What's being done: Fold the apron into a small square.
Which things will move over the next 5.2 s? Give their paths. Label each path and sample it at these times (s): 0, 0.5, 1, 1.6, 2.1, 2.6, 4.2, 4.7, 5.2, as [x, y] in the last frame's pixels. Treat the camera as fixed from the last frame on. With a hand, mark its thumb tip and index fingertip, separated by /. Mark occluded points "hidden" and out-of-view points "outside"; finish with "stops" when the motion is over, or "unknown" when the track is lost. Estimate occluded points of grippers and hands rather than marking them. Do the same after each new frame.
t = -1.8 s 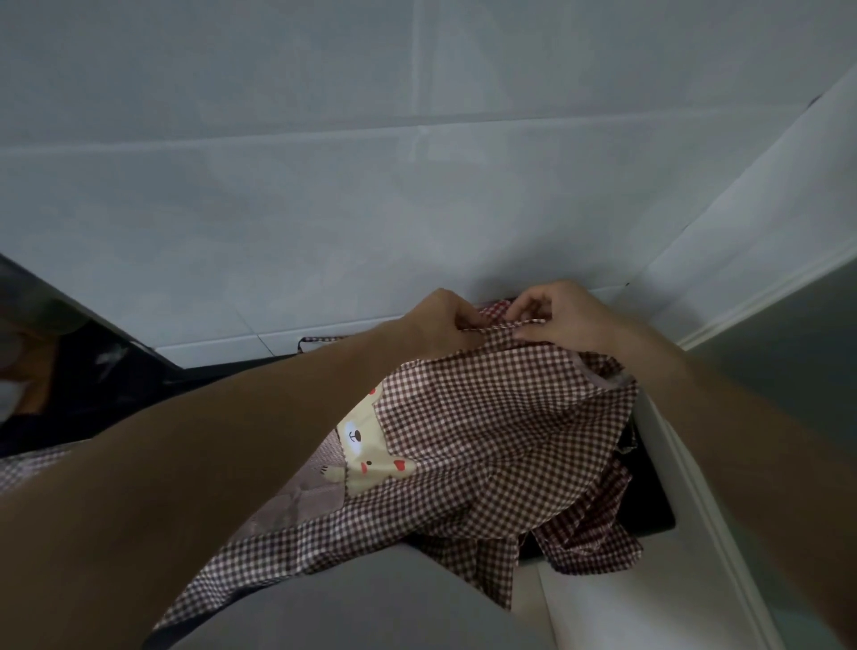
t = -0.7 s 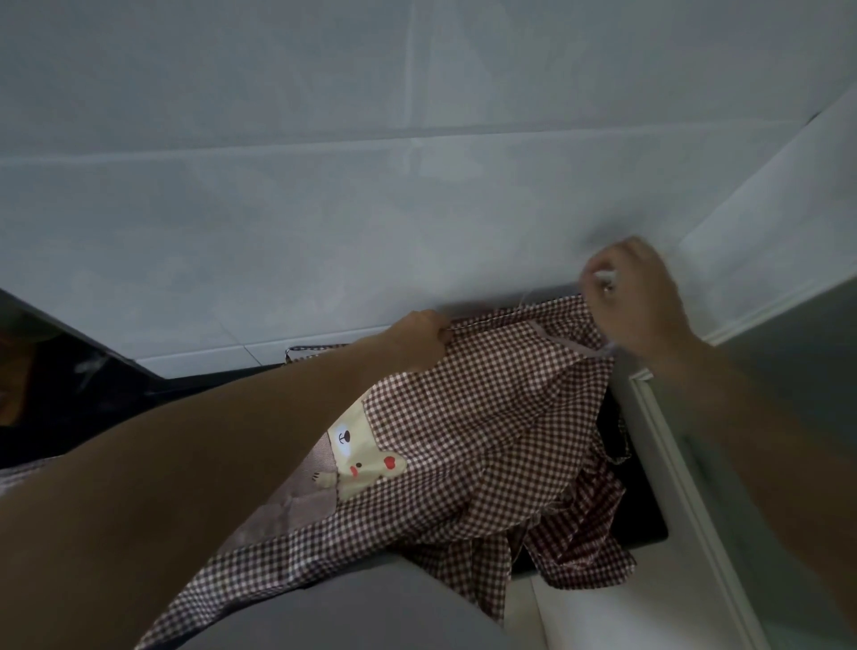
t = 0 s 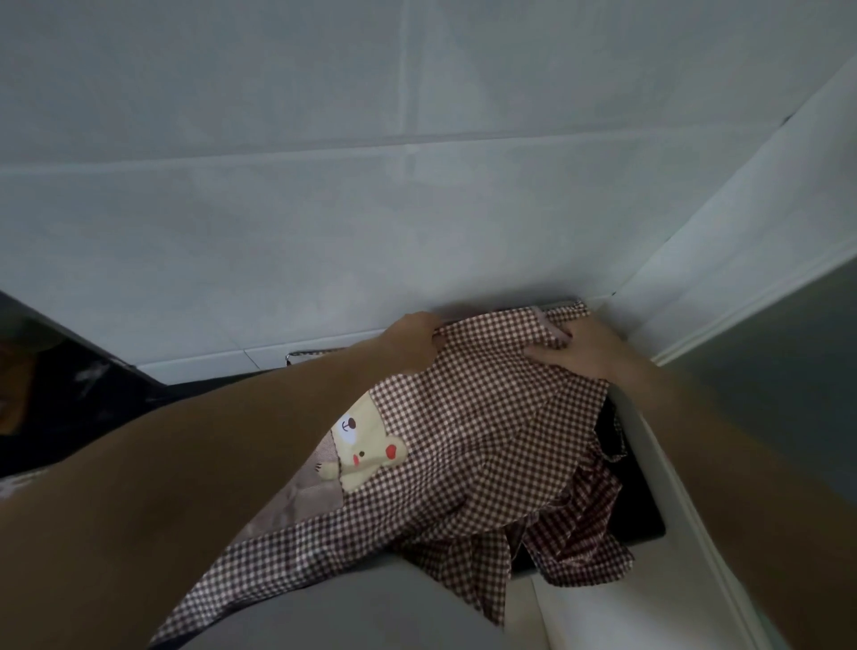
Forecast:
brown checked apron with bear pocket: [388, 453] [392, 453] [405, 457] [420, 461] [418, 459] [426, 476] [411, 516] [387, 501] [361, 480]
left hand: [441, 333]/[444, 327] [432, 327]/[436, 322] [466, 326]/[471, 325] [473, 319]/[476, 317] [472, 313]/[473, 310] [550, 426]/[560, 406] unknown
right hand: [522, 354]/[534, 354] [592, 341]/[611, 345] [609, 388]/[609, 384] [609, 464]/[586, 449] [642, 503]/[624, 488] [644, 545]/[639, 520] [614, 608]/[617, 585] [501, 556]/[498, 546] [530, 458]/[520, 452]

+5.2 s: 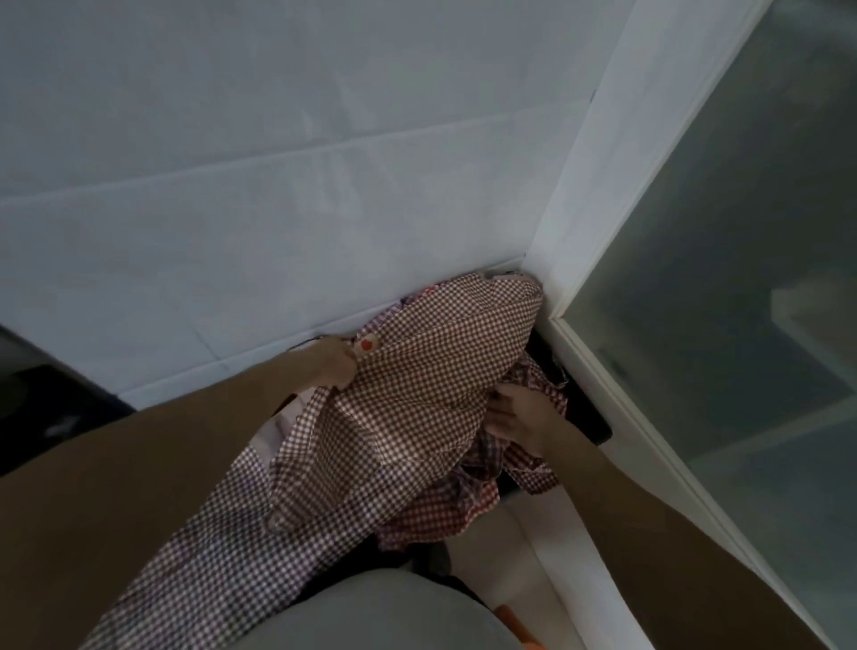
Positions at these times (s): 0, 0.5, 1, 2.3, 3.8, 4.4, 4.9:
brown checked apron with bear pocket: [355, 442] [341, 451] [318, 477] [360, 448] [325, 476] [312, 486] [349, 465]
left hand: [342, 378]/[350, 376] [325, 415]/[308, 425] [270, 463]/[272, 453] [387, 380]/[382, 369] [225, 506]/[225, 471] [317, 428]/[315, 389] [395, 372]/[390, 351]
right hand: [490, 388]/[482, 388] [471, 324]/[491, 302] [432, 374]/[439, 361] [496, 345]/[492, 324] [389, 388]/[387, 376] [395, 361]/[392, 332] [446, 354]/[442, 336]

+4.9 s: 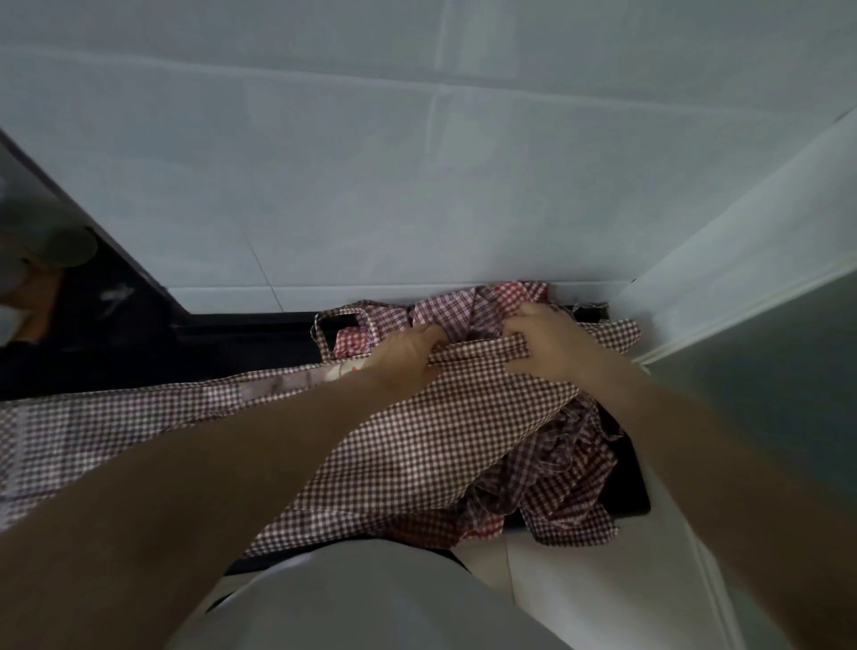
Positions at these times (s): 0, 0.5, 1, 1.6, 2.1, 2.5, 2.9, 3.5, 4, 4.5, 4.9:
brown checked apron with bear pocket: [362, 442] [375, 438] [378, 438] [377, 437] [377, 435] [383, 438] [377, 432] [372, 435] [364, 440] [345, 445] [339, 444]
left hand: [441, 365]/[443, 339] [457, 346]/[445, 356] [461, 373]/[462, 368] [479, 364]/[453, 371] [469, 362]/[465, 355] [473, 368]/[464, 360] [456, 371]/[450, 352] [467, 361]/[456, 362] [436, 368]/[432, 362] [418, 401]/[418, 381] [385, 390]/[399, 372]
right hand: [503, 366]/[506, 343] [531, 360]/[549, 363] [529, 365]/[525, 358] [543, 363]/[568, 378] [545, 372]/[559, 370] [593, 400]/[605, 396] [637, 376]/[646, 372] [514, 368]/[513, 356] [520, 370]/[532, 372] [437, 436]/[452, 392] [538, 432]/[549, 387]

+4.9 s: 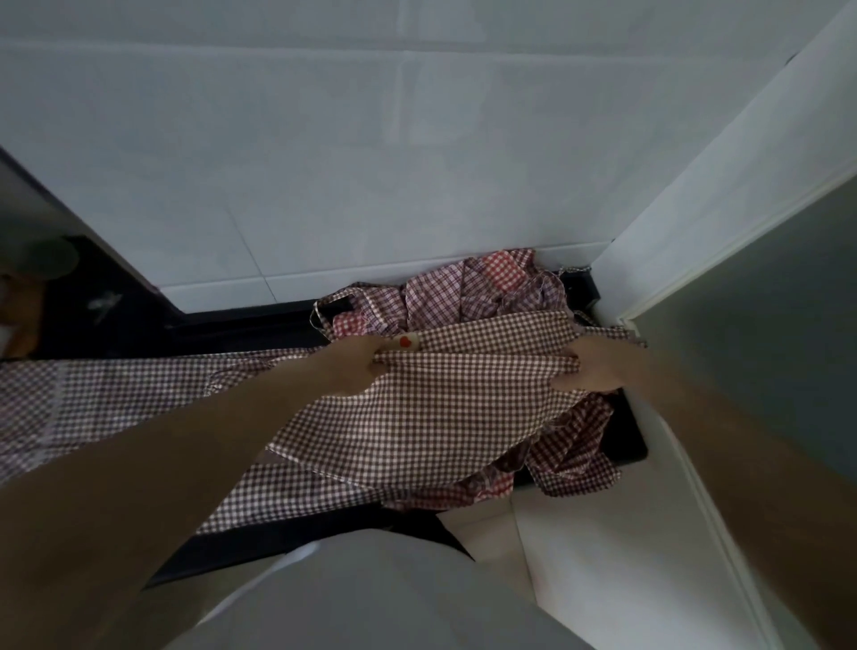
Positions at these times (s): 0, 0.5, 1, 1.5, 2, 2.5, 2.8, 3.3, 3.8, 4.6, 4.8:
brown checked apron with bear pocket: [348, 422] [334, 422] [324, 421] [324, 428] [322, 408] [327, 424] [332, 453] [315, 437] [319, 416] [316, 396] [312, 398]
left hand: [387, 366]/[399, 348] [308, 401]/[337, 354] [304, 398]/[293, 341] [316, 388]/[312, 364] [298, 356]/[290, 340] [285, 419]/[300, 406] [310, 456]/[315, 443] [299, 392]/[299, 392] [322, 420]/[338, 391] [320, 422]/[315, 402] [310, 422]/[296, 411]
right hand: [537, 387]/[543, 348] [524, 341]/[557, 331] [430, 370]/[427, 320] [428, 372]/[431, 355] [463, 382]/[465, 363] [495, 379]/[493, 386] [487, 405]/[488, 407] [387, 489]/[380, 452] [415, 455]/[381, 407] [378, 430]/[380, 393] [412, 411]/[412, 392]

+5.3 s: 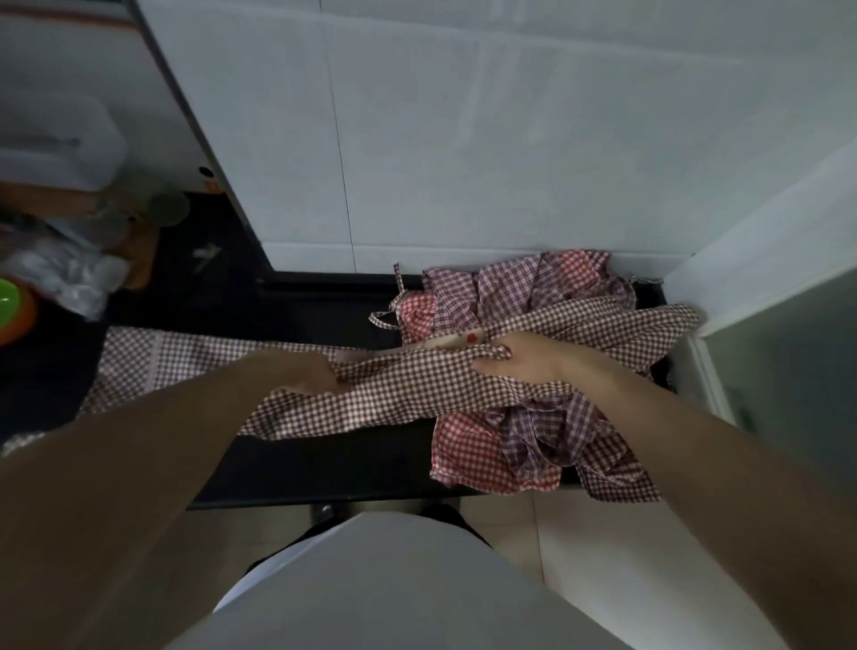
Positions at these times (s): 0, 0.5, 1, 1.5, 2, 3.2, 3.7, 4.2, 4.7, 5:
brown checked apron with bear pocket: [375, 386] [381, 369] [382, 401] [397, 385] [398, 407] [441, 368] [470, 371] [429, 377] [382, 404] [376, 401]
left hand: [347, 386]/[330, 373] [348, 362]/[337, 326] [355, 389]/[339, 376] [357, 366]/[349, 353] [372, 405]/[360, 390] [394, 346]/[378, 353] [309, 381]/[283, 385] [214, 341]/[200, 320] [387, 382]/[377, 355] [391, 356]/[381, 368]
right hand: [470, 361]/[476, 368] [480, 325]/[492, 322] [483, 370]/[476, 347] [469, 377]/[473, 346] [456, 394]/[452, 380] [482, 327]/[512, 344] [530, 337]/[544, 348] [458, 346]/[476, 361] [389, 366]/[392, 366] [397, 369]/[397, 362]

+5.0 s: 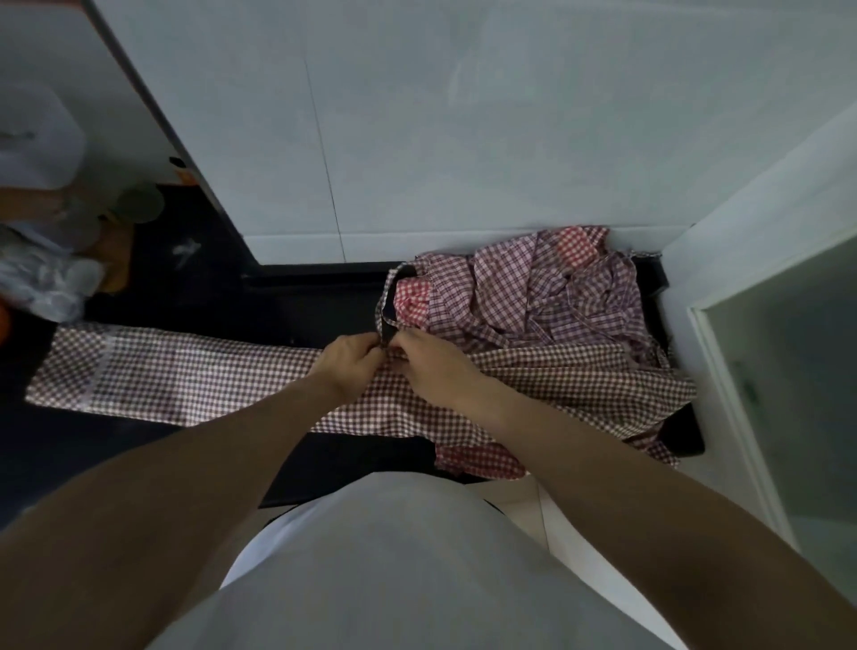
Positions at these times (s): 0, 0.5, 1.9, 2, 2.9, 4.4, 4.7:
brown checked apron with bear pocket: [375, 395] [355, 387] [363, 379] [362, 382] [353, 396] [335, 398] [340, 390]
left hand: [387, 348]/[377, 360] [349, 334]/[339, 350] [369, 329]/[355, 351] [371, 335]/[354, 351] [358, 352]/[337, 356] [345, 352]/[322, 360] [348, 338]/[326, 349]
right hand: [394, 362]/[394, 353] [573, 384]/[562, 378] [515, 378]/[526, 404] [512, 386]/[523, 401] [598, 374]/[625, 349] [567, 381]/[573, 389] [567, 369]/[593, 378]

